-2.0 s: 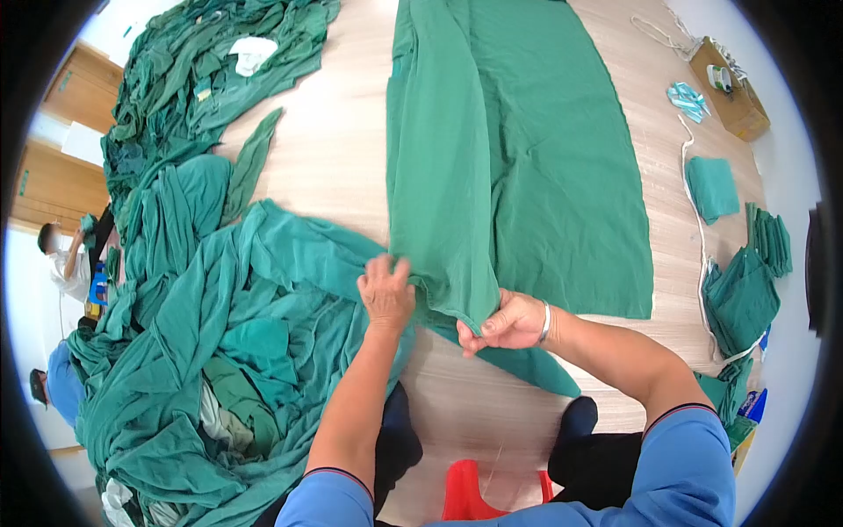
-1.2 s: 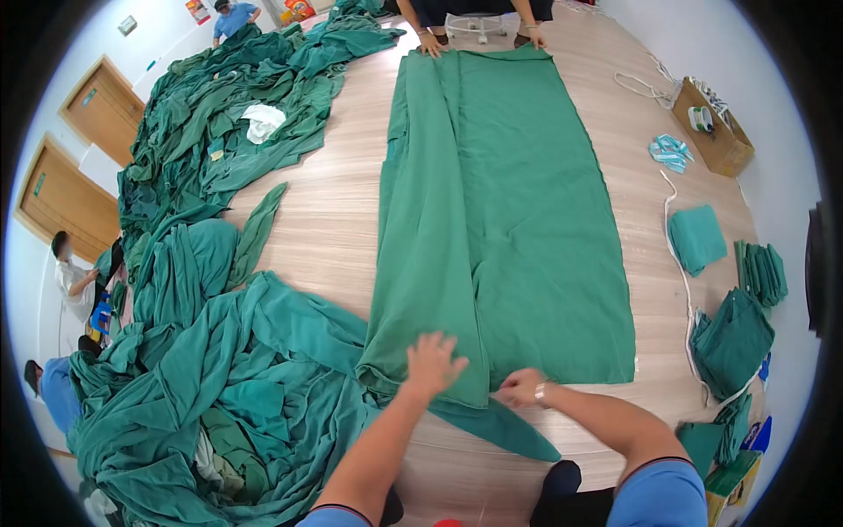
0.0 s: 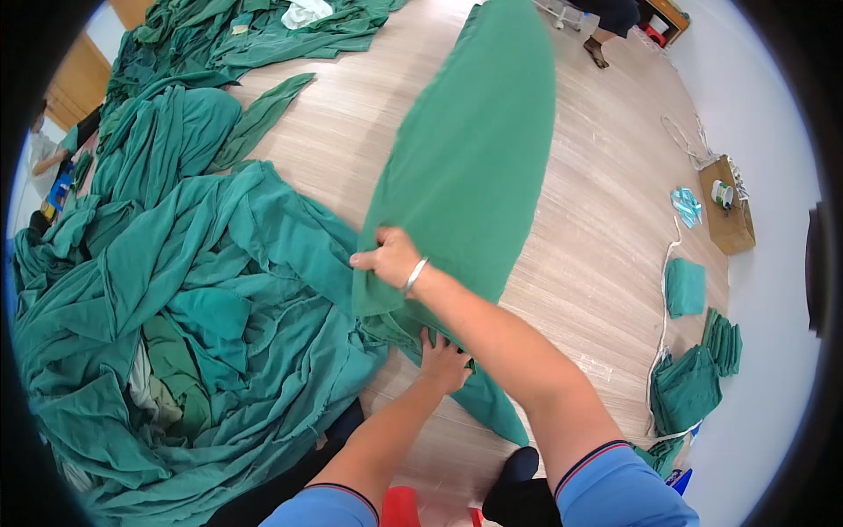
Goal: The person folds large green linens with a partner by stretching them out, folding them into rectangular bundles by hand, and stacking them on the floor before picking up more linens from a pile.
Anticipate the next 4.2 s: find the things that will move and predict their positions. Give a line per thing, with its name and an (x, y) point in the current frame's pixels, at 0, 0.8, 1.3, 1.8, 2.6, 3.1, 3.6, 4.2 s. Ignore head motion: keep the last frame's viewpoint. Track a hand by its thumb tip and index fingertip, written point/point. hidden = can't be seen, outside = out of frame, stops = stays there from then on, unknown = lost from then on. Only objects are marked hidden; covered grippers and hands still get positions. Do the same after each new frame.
green linen sheet: (468, 165) (447, 134) (463, 142) (462, 156) (465, 197) (515, 191) (524, 160) (522, 140)
left hand: (469, 367)/(471, 343) (463, 341)/(457, 335) (358, 295)/(345, 294) (351, 308)/(341, 318) (420, 263)/(409, 254) (455, 308)/(451, 305) (479, 185)/(456, 178) (473, 217)/(452, 205)
right hand: (351, 260)/(359, 256) (331, 291)/(329, 281) (351, 283)/(350, 273) (420, 310)/(415, 314) (459, 294)/(460, 294) (519, 326)/(511, 318) (557, 230)/(557, 229) (531, 253)/(542, 255)

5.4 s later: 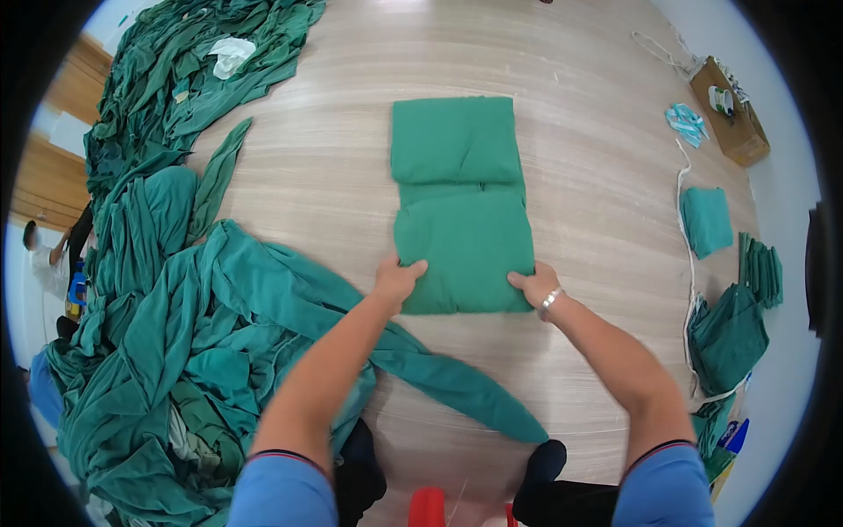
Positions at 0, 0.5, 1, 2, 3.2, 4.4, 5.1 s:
green linen sheet: (461, 204) (473, 255) (485, 319) (705, 432) hidden (678, 441) (678, 441)
left hand: (422, 265)/(412, 259) (433, 233)/(407, 216) (459, 293)/(451, 271) (311, 349)/(299, 353) outside unknown
right hand: (510, 272)/(517, 272) (519, 256)/(536, 240) (527, 359)/(532, 334) (697, 466)/(691, 461) outside unknown

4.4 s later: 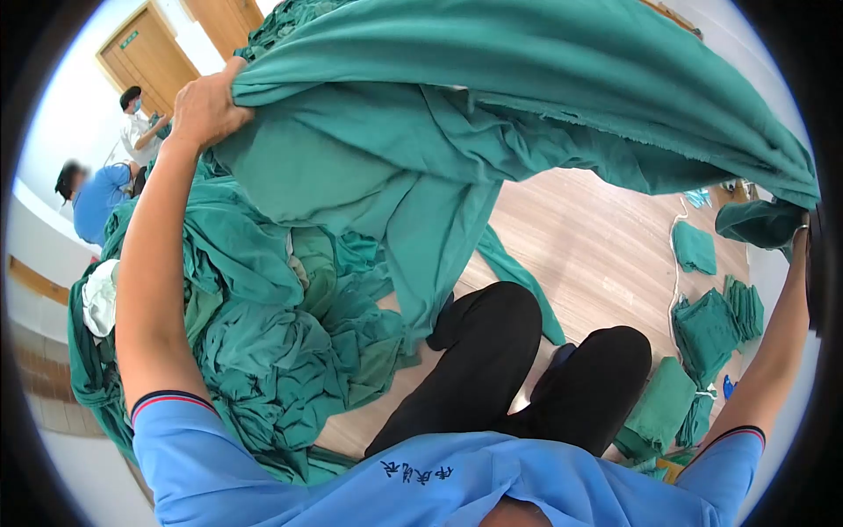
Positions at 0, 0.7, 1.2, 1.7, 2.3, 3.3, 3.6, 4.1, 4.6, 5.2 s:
teal linen sheet with frayed edge: (481, 112) (614, 202) (638, 165) (605, 206) (534, 228) (521, 157) (517, 148) (541, 174) (559, 216) (554, 194)
left hand: (258, 104)/(246, 66) outside outside (747, 172)/(729, 141) (402, 262)/(410, 253) (488, 220)/(493, 224) (503, 210)/(503, 208) (465, 254)/(469, 253) (453, 266)/(449, 273) (442, 275)/(434, 281)

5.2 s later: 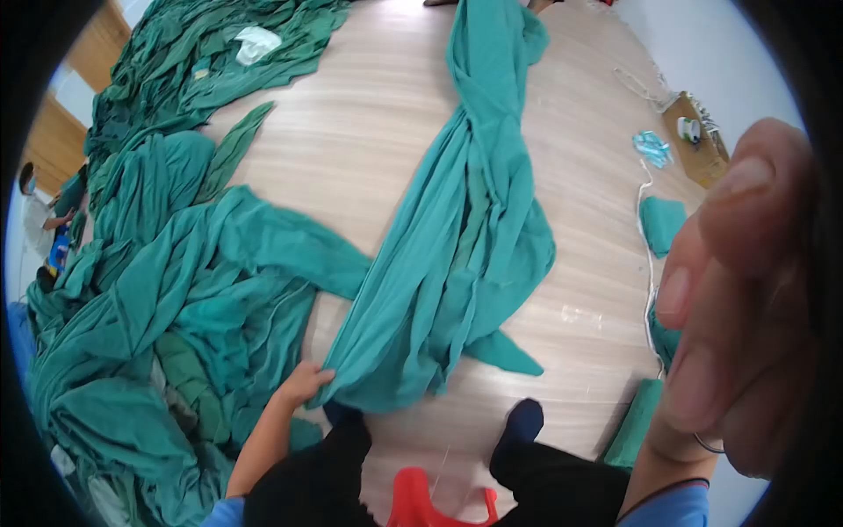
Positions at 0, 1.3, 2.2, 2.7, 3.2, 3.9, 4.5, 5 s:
teal linen sheet with frayed edge: (468, 217) (500, 162) (577, 134) (606, 7) (500, 248) (446, 264) (454, 309) (437, 293)
left hand: (329, 386)/(324, 390) (297, 381)/(292, 383) (475, 220)/(480, 168) unknown
right hand: (707, 393)/(724, 293) (690, 315)/(682, 269) (392, 387)/(426, 335) (662, 216)/(701, 193) (463, 433)/(463, 422) (495, 402)/(479, 375) (485, 405)/(475, 390) (499, 408)/(489, 403)

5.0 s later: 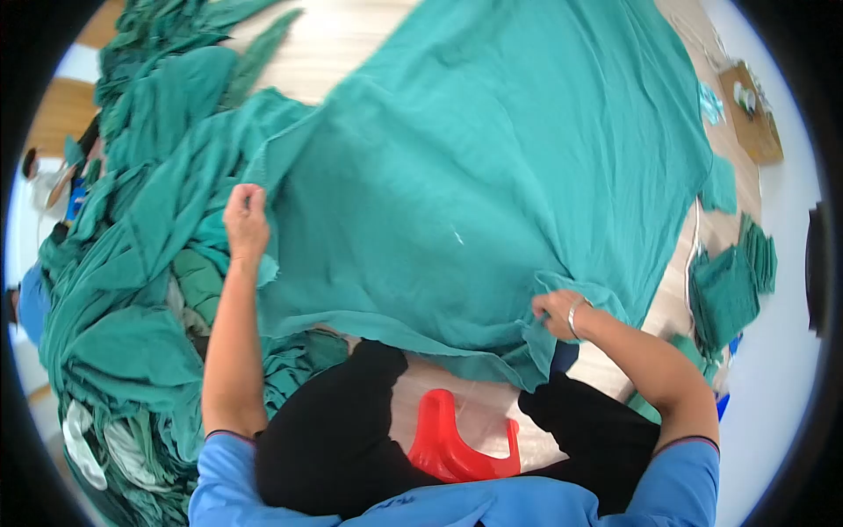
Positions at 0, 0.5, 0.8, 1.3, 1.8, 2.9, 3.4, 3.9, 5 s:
teal linen sheet with frayed edge: (501, 178) (692, 488) hidden hidden hidden hidden hidden hidden hidden
left hand: (259, 191)/(258, 194) (163, 275)/(154, 259) unknown
right hand: (551, 322)/(540, 316) outside unknown

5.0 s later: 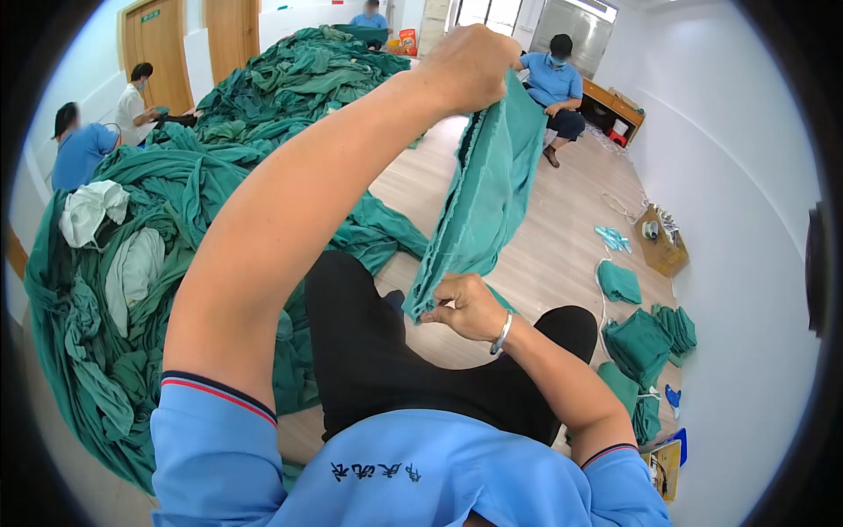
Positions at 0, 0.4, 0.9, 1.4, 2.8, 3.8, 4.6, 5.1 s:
teal linen sheet with frayed edge: (494, 184) (467, 202) (509, 218) (538, 208) (478, 212) (548, 274) (540, 244) (527, 267)
left hand: (492, 65)/(503, 61) (498, 75)/(513, 69) (427, 229)/(439, 223) (489, 271)/(488, 267) (266, 97)/(280, 78) (453, 413)/(465, 407) (491, 375)/(506, 372) (407, 283)/(428, 267)
right hand: (426, 320)/(444, 313) (406, 317)/(408, 306) (535, 180)/(535, 177) (314, 325)/(299, 318) (465, 346)/(463, 339) (456, 344)/(442, 381) (510, 347)/(479, 363) (590, 390)/(567, 360)

